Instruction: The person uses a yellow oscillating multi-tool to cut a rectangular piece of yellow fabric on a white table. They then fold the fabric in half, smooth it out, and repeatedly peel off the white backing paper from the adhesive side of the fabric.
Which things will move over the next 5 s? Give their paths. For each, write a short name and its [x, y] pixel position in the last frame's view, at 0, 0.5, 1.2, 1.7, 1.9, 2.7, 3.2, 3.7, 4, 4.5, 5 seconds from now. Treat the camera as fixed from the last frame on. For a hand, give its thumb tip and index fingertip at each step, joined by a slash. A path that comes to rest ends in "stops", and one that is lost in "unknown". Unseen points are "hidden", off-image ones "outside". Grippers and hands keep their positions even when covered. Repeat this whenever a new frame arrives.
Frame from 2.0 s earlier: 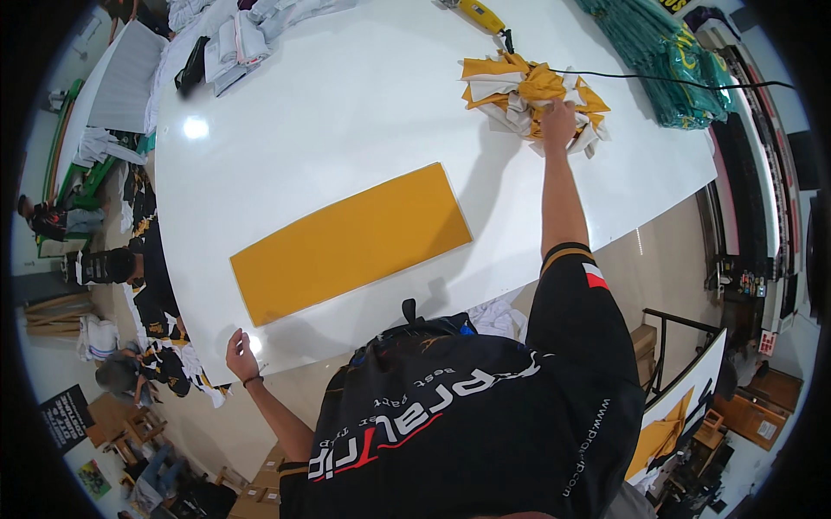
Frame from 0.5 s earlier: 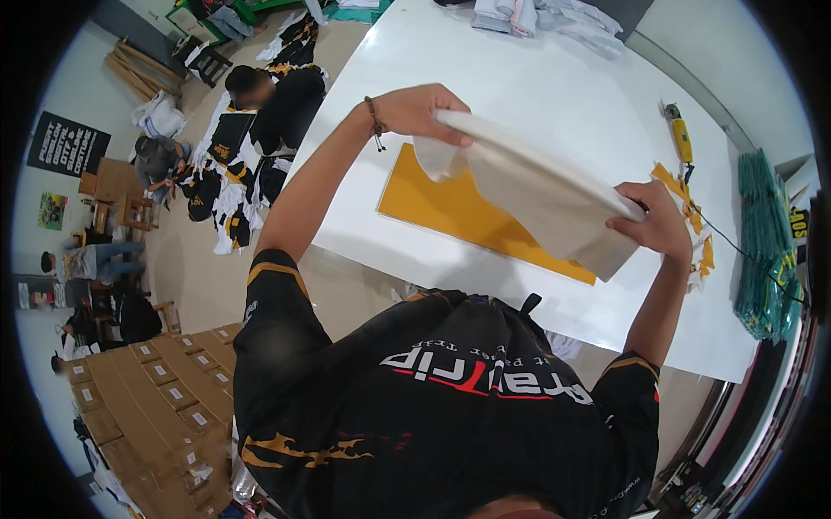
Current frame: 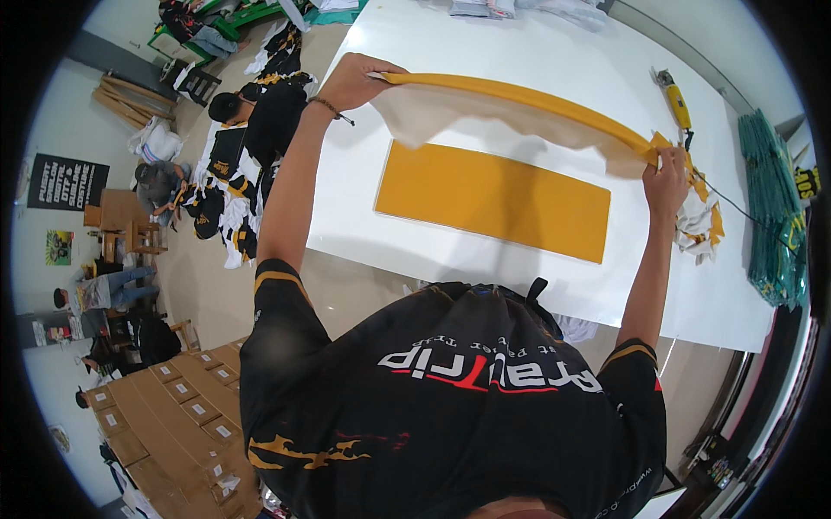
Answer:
yellow fabric panel with white back: [513, 110] [501, 169] [498, 200] stops
yellow fabric panel with white back: hidden hidden hidden hidden hidden hidden hidden hidden [698, 201] [630, 195] [529, 202]
left hand: [397, 84]/[400, 71] [376, 168]/[391, 148] [382, 189]/[377, 186] [374, 194]/[369, 188] [375, 192]/[370, 185] [385, 174]/[385, 166] [426, 196]/[415, 161] [412, 200]/[393, 158] [425, 176]/[413, 142] [631, 198]/[632, 148] [482, 164]/[486, 157]
right hand: [656, 162]/[657, 151] [622, 232]/[623, 213] [602, 245]/[607, 239] [596, 249]/[607, 238] [595, 251]/[608, 239] [602, 242]/[613, 231] [597, 242]/[601, 236] [676, 221]/[684, 219] [716, 209]/[716, 205] [648, 164]/[644, 150] [582, 210]/[573, 196]

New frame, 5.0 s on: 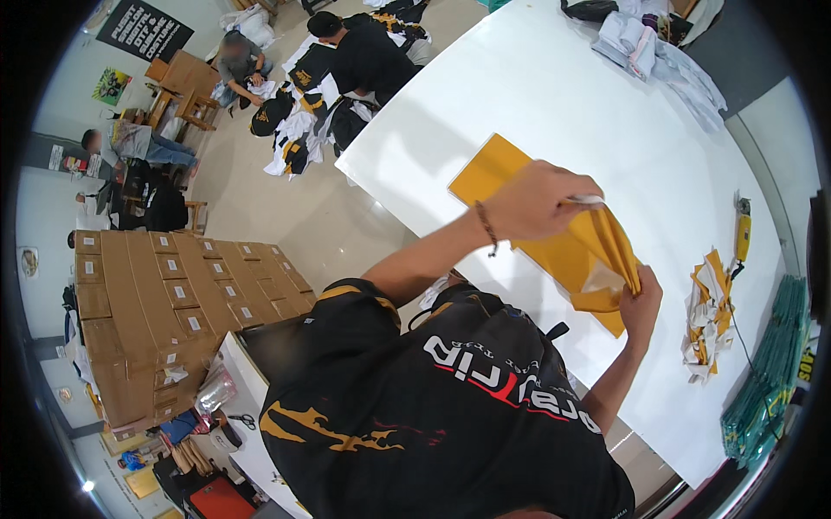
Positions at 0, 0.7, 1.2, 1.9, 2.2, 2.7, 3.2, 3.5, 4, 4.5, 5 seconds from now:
yellow fabric panel with white back: [591, 253] [545, 268] [560, 233] [605, 204] [559, 234] stops
yellow fabric panel with white back: hidden hidden hidden hidden hidden hidden hidden hidden [706, 348] [714, 348] [595, 303]
left hand: [591, 207]/[595, 202] [470, 200]/[470, 193] [482, 178]/[477, 160] [494, 107]/[493, 92] [468, 156]/[469, 146] [463, 166]/[460, 153] [458, 167]/[456, 154] [435, 161]/[436, 149] [455, 145]/[455, 136] [672, 271]/[687, 246] [564, 287]/[561, 274]
right hand: [632, 285]/[632, 269] [626, 336]/[627, 334] [633, 314]/[643, 308] [681, 309]/[687, 306] [628, 318]/[634, 317] [622, 325]/[628, 323] [620, 328]/[625, 325] [652, 328]/[653, 330] [698, 357]/[701, 359] [729, 365]/[734, 361] [634, 341]/[642, 333]

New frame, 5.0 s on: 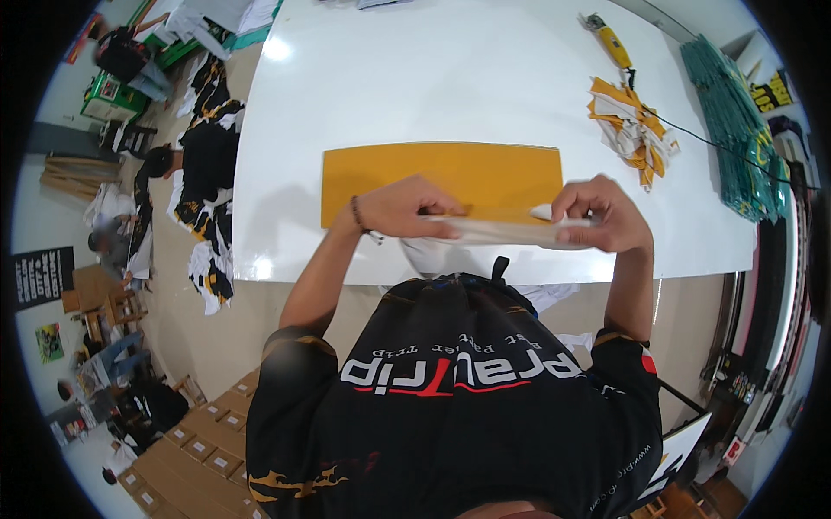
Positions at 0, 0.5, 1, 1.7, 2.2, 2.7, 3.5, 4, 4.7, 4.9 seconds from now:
yellow fabric panel with white back: [493, 231] [443, 254] [432, 120] [437, 183] [437, 183] [439, 186] stops
yellow fabric panel with white back: hidden hidden hidden hidden hidden hidden hidden hidden [650, 163] [672, 157]
left hand: [454, 241]/[447, 230] [332, 240]/[325, 234] [279, 137]/[282, 121] [337, 206]/[328, 198] [324, 200]/[314, 196] [323, 199]/[311, 195] [333, 206]/[328, 204] [315, 222]/[309, 221] [307, 208]/[303, 204] [322, 173]/[320, 168]
right hand: [560, 234]/[560, 222] [555, 249]/[557, 244] [608, 151]/[607, 144] [565, 217]/[564, 209] [560, 195]/[558, 204] [553, 185]/[560, 187] [555, 205]/[561, 205] [576, 205]/[582, 208] [656, 180]/[657, 185] [699, 163]/[696, 164]

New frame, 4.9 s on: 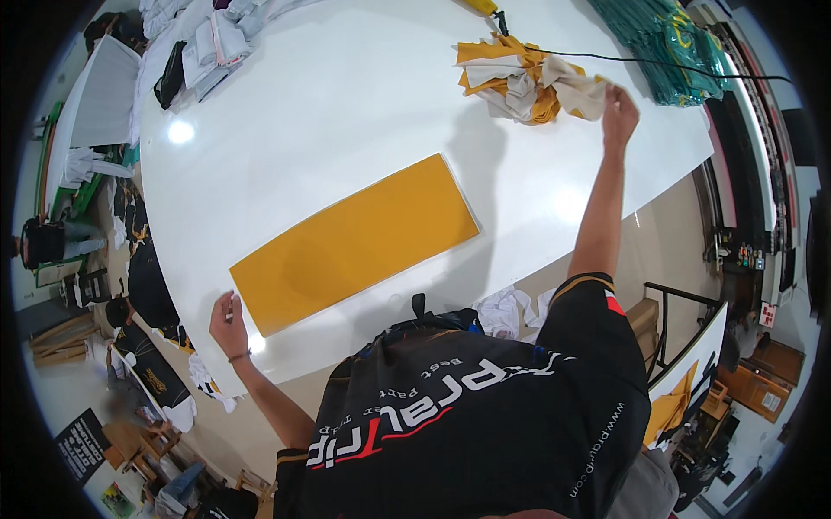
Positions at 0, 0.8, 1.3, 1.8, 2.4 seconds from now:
yellow fabric panel with white back: [575, 91] [427, 312] [399, 279] [300, 190] [345, 244]
left hand: [234, 298]/[231, 293] [400, 253]/[400, 222] [316, 283]/[310, 275] [195, 287]/[187, 269] [266, 312]/[258, 306]
right hand: [609, 86]/[607, 87] [419, 271]/[410, 257] unknown

